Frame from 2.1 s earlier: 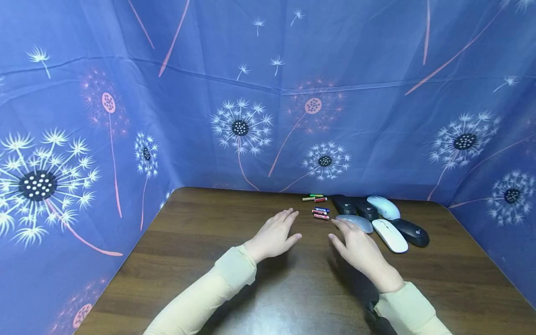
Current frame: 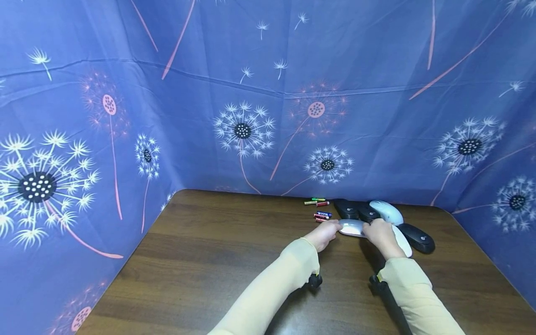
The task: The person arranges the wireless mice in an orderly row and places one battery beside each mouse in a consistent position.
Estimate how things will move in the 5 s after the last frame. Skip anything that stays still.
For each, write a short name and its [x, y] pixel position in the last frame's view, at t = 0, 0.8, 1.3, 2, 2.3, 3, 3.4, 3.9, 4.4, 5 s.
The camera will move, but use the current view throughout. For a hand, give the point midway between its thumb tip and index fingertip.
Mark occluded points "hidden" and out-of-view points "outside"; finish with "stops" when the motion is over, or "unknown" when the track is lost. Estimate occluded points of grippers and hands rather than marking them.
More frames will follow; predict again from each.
silver wireless mouse: [353, 228] [356, 232] [353, 226] [342, 214] [336, 210] [320, 204] [309, 203] [294, 208] [281, 213] [266, 221]
left hand: [349, 226] [348, 229] [342, 222] [332, 205] [326, 197] [308, 194] [300, 198] [288, 202] [275, 206] [262, 212]
right hand: [378, 231] [379, 235] [376, 230] [362, 217] [357, 213] [340, 207] [325, 204] [309, 210] [296, 214] [282, 221]

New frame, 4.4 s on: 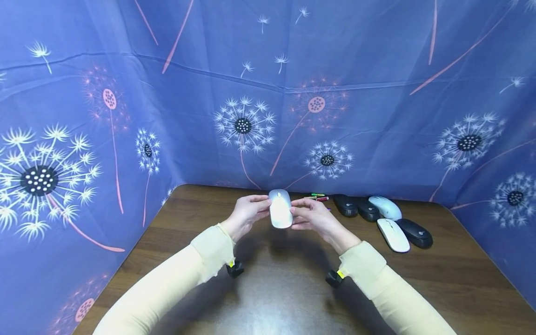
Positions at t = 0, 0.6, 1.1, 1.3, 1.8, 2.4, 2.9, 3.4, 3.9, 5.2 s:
silver wireless mouse: [281, 208] [268, 216] [262, 221] [261, 223] [261, 226] [259, 228] stops
left hand: [275, 201] [262, 208] [258, 214] [257, 215] [258, 218] [256, 221] [256, 222] [257, 222] [256, 224] [288, 218]
right hand: [296, 209] [282, 216] [275, 221] [274, 222] [273, 224] [271, 226] [271, 227] [271, 228] [276, 230] [313, 224]

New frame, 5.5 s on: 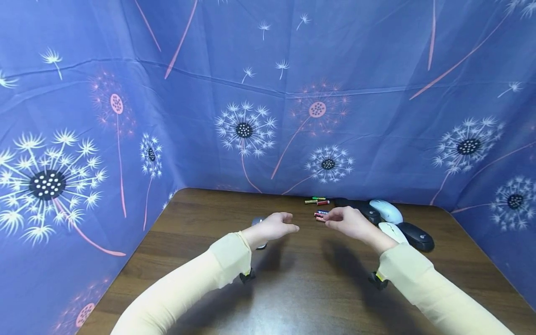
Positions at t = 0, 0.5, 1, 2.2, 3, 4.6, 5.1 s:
flat white wireless mouse: [394, 234] [394, 234] [394, 234] [394, 234] [388, 235] [380, 239] [374, 241]
left hand: [301, 223] [317, 226] [334, 229] [373, 238] [376, 239] [386, 246] [382, 249]
right hand: [331, 223] [358, 220] [378, 218] [407, 227] [406, 228] [401, 238] unknown

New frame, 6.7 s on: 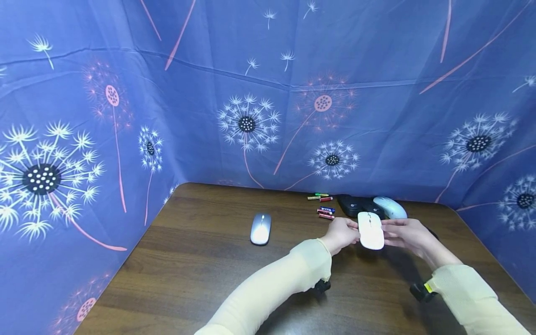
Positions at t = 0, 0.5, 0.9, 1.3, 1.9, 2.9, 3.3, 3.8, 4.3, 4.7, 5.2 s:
flat white wireless mouse: [371, 231] [360, 224] [354, 223] [348, 220] [327, 217] [306, 228] [305, 231] stops
left hand: [367, 234] [356, 225] [348, 225] [340, 221] [321, 221] [301, 233] [300, 237] stops
right hand: [389, 228] [380, 221] [371, 218] [364, 216] [344, 215] [322, 227] [321, 233] stops

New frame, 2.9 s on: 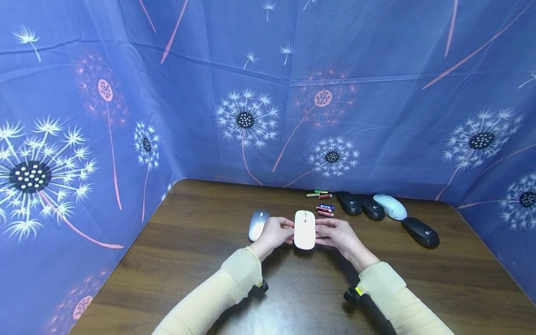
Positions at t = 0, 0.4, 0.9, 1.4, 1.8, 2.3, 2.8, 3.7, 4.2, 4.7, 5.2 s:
left hand: [300, 231] [299, 236] [298, 236] [298, 236] [299, 236] [298, 237] [297, 237] [307, 228] [327, 226] [343, 222] [364, 221]
right hand: [321, 226] [320, 231] [318, 231] [317, 231] [318, 232] [318, 232] [319, 232] [325, 235] [342, 229] [373, 212] [400, 205]

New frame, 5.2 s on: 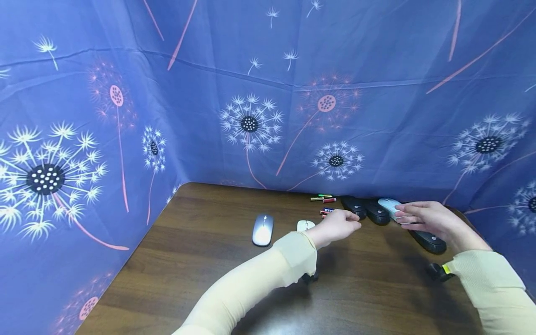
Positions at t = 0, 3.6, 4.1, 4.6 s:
black wireless mouse with logo: [430, 242] hidden hidden [404, 247]
left hand: [368, 225] [400, 248] stops

